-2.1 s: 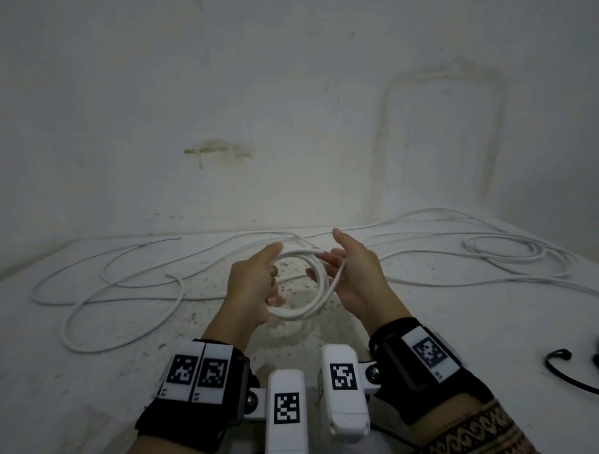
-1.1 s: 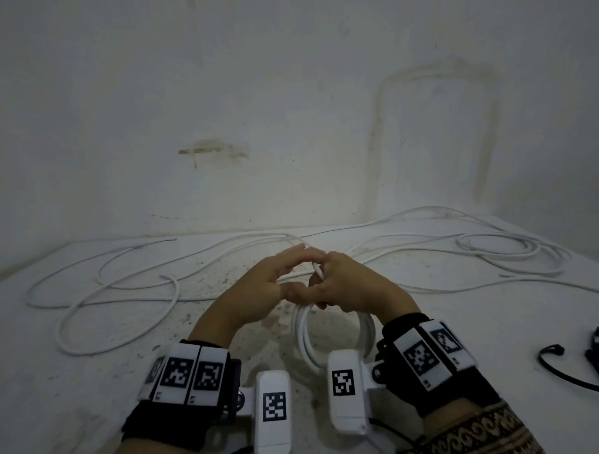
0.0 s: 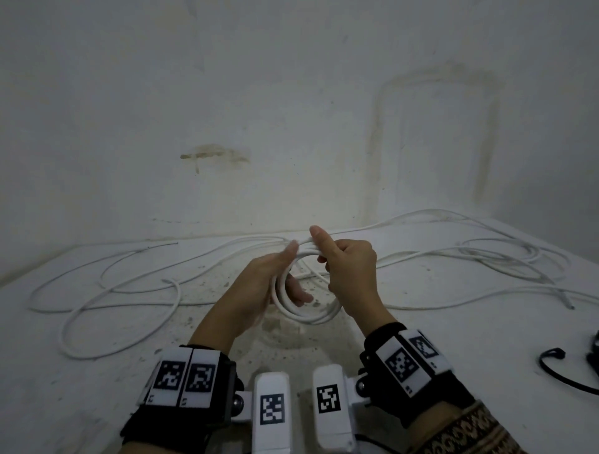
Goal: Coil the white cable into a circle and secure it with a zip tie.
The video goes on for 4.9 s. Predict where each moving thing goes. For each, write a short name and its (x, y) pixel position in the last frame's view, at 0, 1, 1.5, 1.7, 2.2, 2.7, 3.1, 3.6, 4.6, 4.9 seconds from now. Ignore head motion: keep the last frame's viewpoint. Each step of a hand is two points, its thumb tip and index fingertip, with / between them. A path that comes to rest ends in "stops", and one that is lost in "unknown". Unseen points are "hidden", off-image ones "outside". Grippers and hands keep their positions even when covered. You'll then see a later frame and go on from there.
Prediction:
white cable: (307, 286) (262, 238) (265, 259) (278, 276) (298, 302) (300, 328) (300, 324) (307, 281) (307, 277) (307, 291)
left hand: (298, 245)/(306, 277) (223, 209)/(228, 249) (239, 233)/(245, 245) (264, 243)/(263, 256) (294, 252)/(283, 283) (282, 247)/(288, 244) (292, 283)/(299, 267) (247, 243)/(243, 255) (225, 240)/(215, 250) (273, 249)/(265, 248)
right hand: (313, 225)/(324, 266) (270, 277)/(273, 338) (304, 262)/(301, 269) (308, 250)/(304, 248) (300, 285)/(310, 280) (282, 309)/(295, 308) (283, 303)/(291, 303) (301, 247)/(315, 261) (316, 243)/(325, 260) (311, 256)/(322, 271)

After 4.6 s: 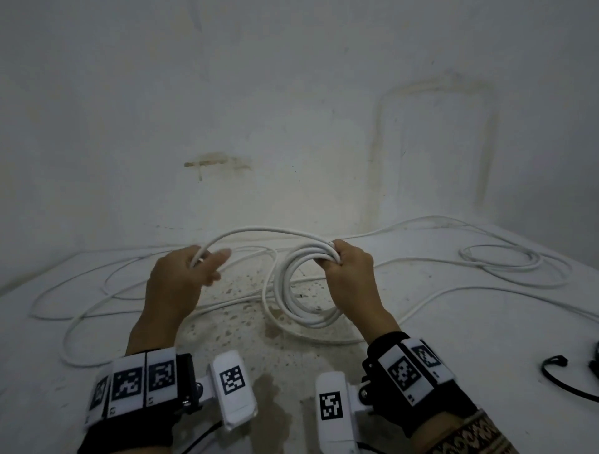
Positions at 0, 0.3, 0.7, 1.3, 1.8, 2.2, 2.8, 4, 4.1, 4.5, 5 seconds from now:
white cable: (310, 285) (310, 298) (311, 285) (308, 285) (263, 229) (294, 228) (233, 243) (303, 333) (305, 325) (313, 314) (307, 293)
left hand: (229, 248)/(219, 257) (276, 256)/(268, 255) (285, 252)/(297, 250) (300, 247)/(296, 269) (229, 203)/(238, 238) (252, 199)/(262, 239) (203, 215)/(211, 246) (300, 255)/(290, 290) (277, 236)/(287, 285) (253, 230)/(253, 216) (275, 253)/(280, 269)
right hand: (318, 250)/(327, 267) (313, 263)/(324, 278) (312, 252)/(320, 268) (302, 250)/(318, 270) (276, 316)/(268, 327) (251, 334)/(233, 325) (335, 232)/(331, 232) (308, 309)/(315, 307) (316, 305)/(323, 301) (326, 285)/(336, 291) (310, 263)/(327, 272)

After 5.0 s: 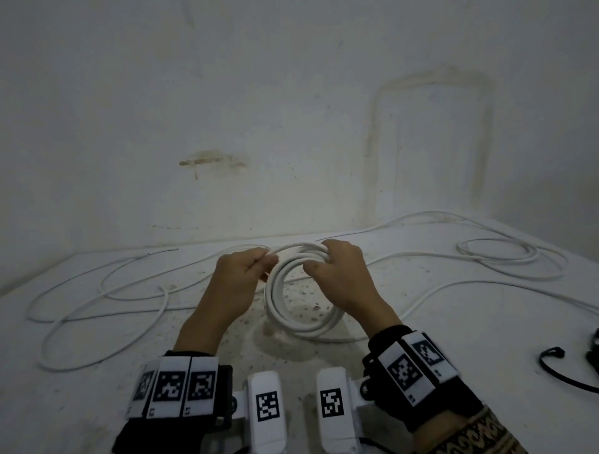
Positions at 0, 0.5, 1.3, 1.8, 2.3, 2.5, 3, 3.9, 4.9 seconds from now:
white cable: (304, 290) (304, 279) (209, 252) (264, 252) (297, 257) (299, 253) (281, 298) (244, 263) (248, 278)
left hand: (272, 251)/(277, 267) (284, 236)/(303, 265) (176, 237)/(188, 264) (236, 238)/(248, 261) (273, 239)/(284, 266) (274, 232)/(290, 262) (274, 275)/(274, 278) (221, 259)/(227, 259) (219, 265)/(227, 271)
right hand: (307, 260)/(324, 269) (319, 251)/(325, 262) (318, 283)/(308, 291) (276, 245)/(281, 266) (310, 249)/(312, 247) (321, 253)/(317, 252) (289, 272)/(286, 270) (300, 259)/(291, 255) (284, 272)/(277, 245)

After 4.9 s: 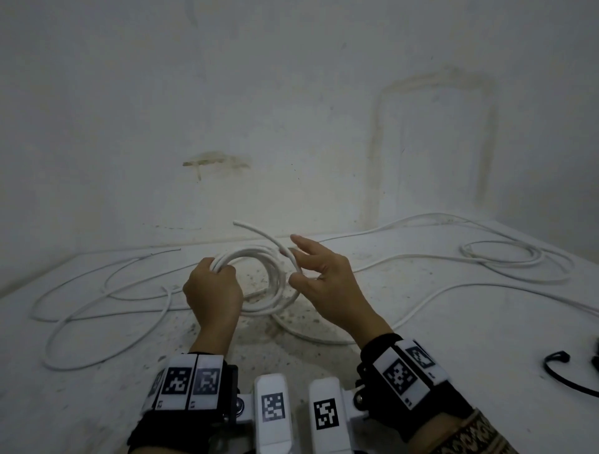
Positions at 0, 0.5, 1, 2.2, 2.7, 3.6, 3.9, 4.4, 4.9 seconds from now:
white cable: (251, 280) (271, 288) (271, 300) (304, 308) (298, 306) (298, 303) (297, 298) (302, 304) (282, 303)
black zip tie: (564, 381) (564, 381) (564, 381) (564, 381) (564, 381) (564, 381) (564, 381) outside (321, 240)
left hand: (222, 266)/(230, 272) (246, 240)/(260, 264) (257, 256)/(266, 257) (294, 256)/(303, 278) (295, 266)/(299, 287) (282, 244)/(290, 278) (280, 245)/(284, 281) (287, 249)/(287, 287) (257, 251)/(269, 285)
right hand: (287, 274)/(279, 246) (289, 283)/(270, 263) (272, 290)/(283, 249) (295, 270)/(297, 282) (292, 270)/(296, 282) (288, 274)/(282, 256) (342, 271)/(366, 260) (518, 354)/(506, 353) (318, 242)/(302, 212)

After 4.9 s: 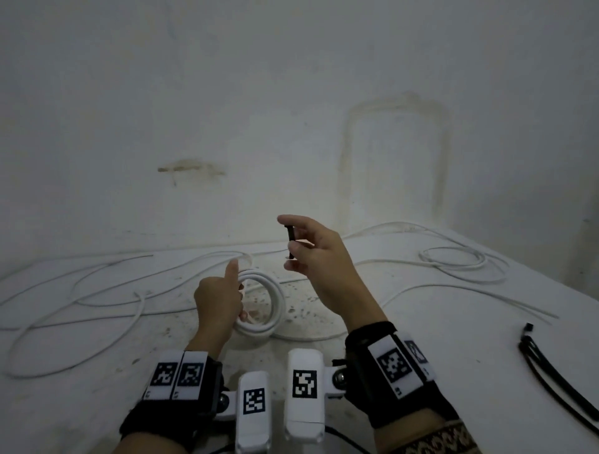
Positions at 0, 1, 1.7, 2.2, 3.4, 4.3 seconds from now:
white cable: (256, 303) (257, 299) (266, 312) (264, 313) (261, 311) (260, 309)
black zip tie: (291, 242) (260, 279) (259, 270) (263, 268) (268, 266) (265, 280)
left hand: (233, 255)/(244, 287) (235, 258)/(243, 283) (258, 258)/(265, 278) (260, 260)/(262, 256) (263, 263)/(262, 244) (261, 268)/(262, 247)
right hand: (291, 246)/(276, 219) (263, 289)/(262, 266) (275, 281)/(272, 268) (274, 277)/(272, 260) (272, 272)/(273, 242) (273, 267)/(270, 253)

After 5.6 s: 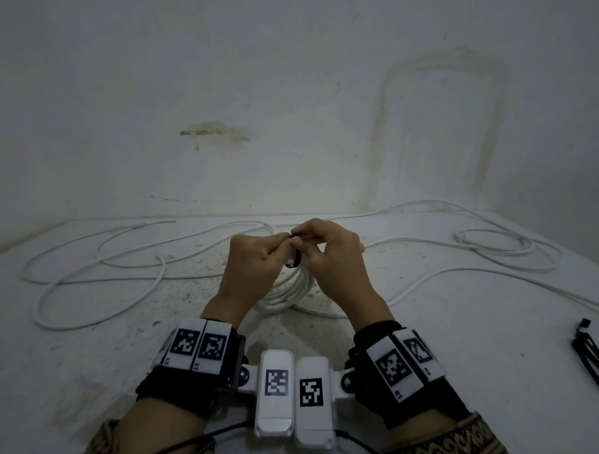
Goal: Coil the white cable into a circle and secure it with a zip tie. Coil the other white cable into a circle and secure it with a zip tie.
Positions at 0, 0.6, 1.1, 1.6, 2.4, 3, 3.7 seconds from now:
white cable: (284, 281) (289, 281) (289, 282) (282, 279) (139, 306) (23, 407) outside
black zip tie: (295, 256) (300, 252) (306, 240) (291, 237) (99, 260) (42, 304) outside
left hand: (293, 235)/(299, 235) (298, 242)/(295, 219) (303, 243)/(310, 236) (283, 240)/(286, 223) (97, 265)/(93, 276) outside (144, 275)/(146, 280)
right hand: (297, 239)/(291, 235) (301, 234)/(299, 230) (319, 222)/(317, 220) (309, 222)/(312, 221) (155, 290)/(164, 298) (31, 370)/(74, 368) (252, 262)/(255, 260)

